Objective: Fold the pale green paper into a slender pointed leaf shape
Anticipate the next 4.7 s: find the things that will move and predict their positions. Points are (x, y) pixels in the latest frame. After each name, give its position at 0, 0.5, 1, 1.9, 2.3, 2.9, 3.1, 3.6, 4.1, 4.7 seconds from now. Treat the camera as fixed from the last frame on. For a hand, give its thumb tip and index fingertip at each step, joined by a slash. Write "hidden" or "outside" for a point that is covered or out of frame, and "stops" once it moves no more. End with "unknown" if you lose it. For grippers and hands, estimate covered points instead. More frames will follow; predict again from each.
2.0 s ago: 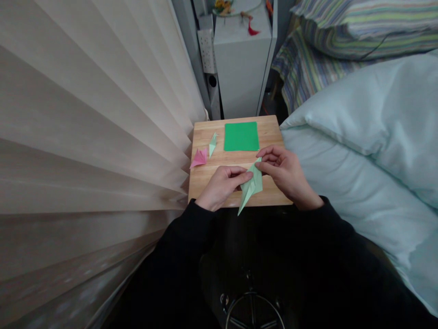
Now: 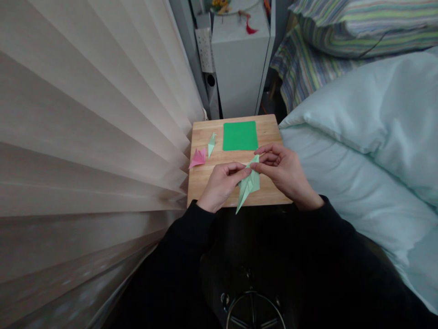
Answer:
left hand: (255, 170)/(253, 174) (255, 168)/(251, 173) (253, 168)/(251, 172) (250, 164)/(247, 168) (251, 166)/(245, 166) (249, 163)/(245, 164) (249, 164)/(245, 164) (247, 164)/(245, 167) (245, 161)/(243, 165) (242, 161)/(239, 165)
right hand: (248, 168)/(256, 156) (247, 165)/(255, 162) (247, 163)/(257, 164) (246, 163)/(249, 166) (245, 167)/(249, 171) (245, 165)/(247, 170) (246, 165)/(249, 171) (244, 166)/(247, 171) (242, 172)/(242, 175) (242, 175)/(244, 179)

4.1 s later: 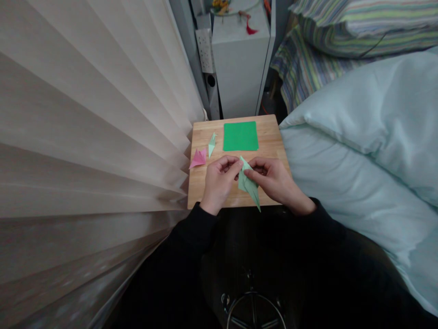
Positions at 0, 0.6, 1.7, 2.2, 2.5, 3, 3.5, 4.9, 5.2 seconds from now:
large pale green folded paper: (248, 182) (249, 183) (254, 168) (253, 166) (252, 163) (253, 166) stops
left hand: (245, 161)/(243, 165) (242, 162)/(239, 166) (248, 171)/(245, 165) (243, 168)/(243, 165) (244, 167)/(242, 165) (248, 168)/(243, 167) (248, 171)/(248, 168) (251, 171)/(242, 164) (250, 169)/(241, 164)
right hand: (242, 172)/(243, 176) (242, 176)/(244, 180) (249, 172)/(253, 169) (253, 167)/(254, 171) (252, 168)/(254, 165) (251, 170)/(254, 168) (252, 171)/(254, 172) (248, 172)/(252, 171) (248, 170)/(253, 176)

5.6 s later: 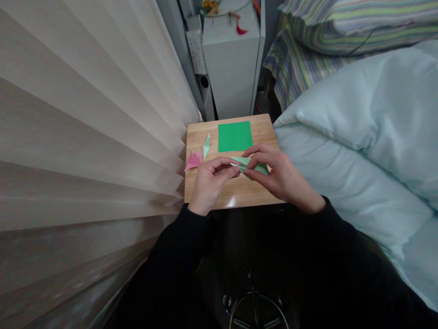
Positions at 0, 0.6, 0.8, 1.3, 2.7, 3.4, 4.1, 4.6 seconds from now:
large pale green folded paper: (248, 165) (246, 165) (246, 164) (245, 164) (245, 193) (244, 192) (241, 182) (243, 180)
left hand: (242, 169)/(239, 165) (238, 164)/(234, 164) (238, 164)/(233, 164) (232, 161)/(226, 164) (241, 167)/(238, 170) (244, 166)/(241, 171) (233, 158)/(232, 167) (240, 165)/(237, 164)
right hand: (243, 171)/(249, 176) (240, 170)/(248, 176) (241, 170)/(247, 177) (242, 171)/(246, 177) (237, 176)/(240, 181) (236, 176)/(241, 182) (236, 181)/(239, 182) (235, 179)/(242, 165)

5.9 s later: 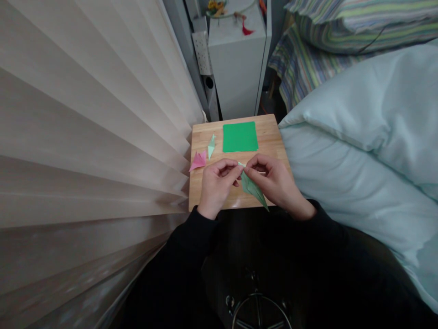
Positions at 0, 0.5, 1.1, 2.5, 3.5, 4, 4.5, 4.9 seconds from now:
large pale green folded paper: (250, 185) (252, 187) (251, 184) (249, 173) (255, 178) (256, 179) (253, 174) (248, 171)
left hand: (246, 167)/(242, 170) (247, 166)/(241, 169) (236, 158)/(238, 170) (239, 167)/(232, 160) (250, 174)/(243, 172) (250, 176)/(240, 174) (249, 174)/(242, 167) (247, 169)/(241, 166)
right hand: (244, 169)/(247, 176) (243, 170)/(245, 179) (241, 174)/(242, 181) (245, 178)/(253, 165) (253, 176)/(254, 180) (251, 178)/(255, 173) (250, 173)/(249, 170) (248, 173)/(253, 168)

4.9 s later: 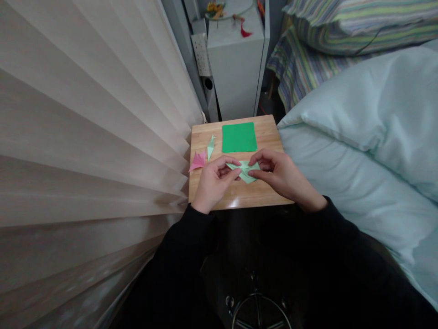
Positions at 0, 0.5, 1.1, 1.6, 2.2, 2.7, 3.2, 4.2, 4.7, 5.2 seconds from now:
large pale green folded paper: (247, 171) (247, 174) (247, 176) (248, 179) (245, 159) (246, 163) (245, 164) (227, 159) (219, 156) (236, 161)
left hand: (246, 169)/(240, 166) (246, 173)/(243, 162) (246, 176)/(245, 179) (245, 178)/(243, 184) (245, 166)/(242, 168) (248, 171)/(245, 175) (250, 175)/(245, 180) (237, 165)/(232, 171) (230, 159)/(224, 163) (242, 167)/(237, 156)
right hand: (247, 173)/(251, 168) (251, 170)/(252, 163) (250, 173)/(248, 173) (250, 176)/(249, 183) (246, 167)/(248, 161) (250, 168)/(249, 168) (245, 169)/(250, 160) (238, 174)/(243, 181) (245, 164)/(248, 170) (252, 158)/(257, 159)

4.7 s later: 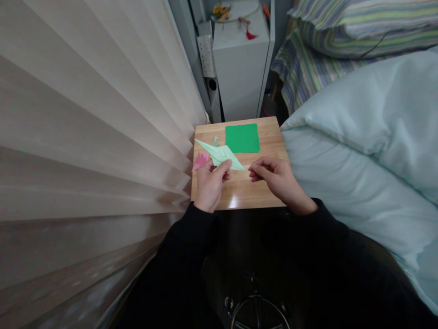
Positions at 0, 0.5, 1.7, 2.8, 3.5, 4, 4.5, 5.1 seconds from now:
large pale green folded paper: (223, 156) (240, 161) (246, 174) (242, 151) (244, 167) (243, 168) (246, 169) (247, 169)
left hand: (234, 160)/(227, 164) (245, 168)/(240, 156) (254, 175)/(251, 179) (226, 152)/(228, 152) (247, 167)/(253, 168) (241, 160)/(252, 164) (246, 167)/(256, 170) (253, 177)/(258, 167)
right hand: (249, 165)/(251, 171) (256, 159)/(261, 160) (246, 170)/(250, 172) (261, 156)/(264, 162) (252, 166)/(252, 162) (251, 169)/(255, 167) stops

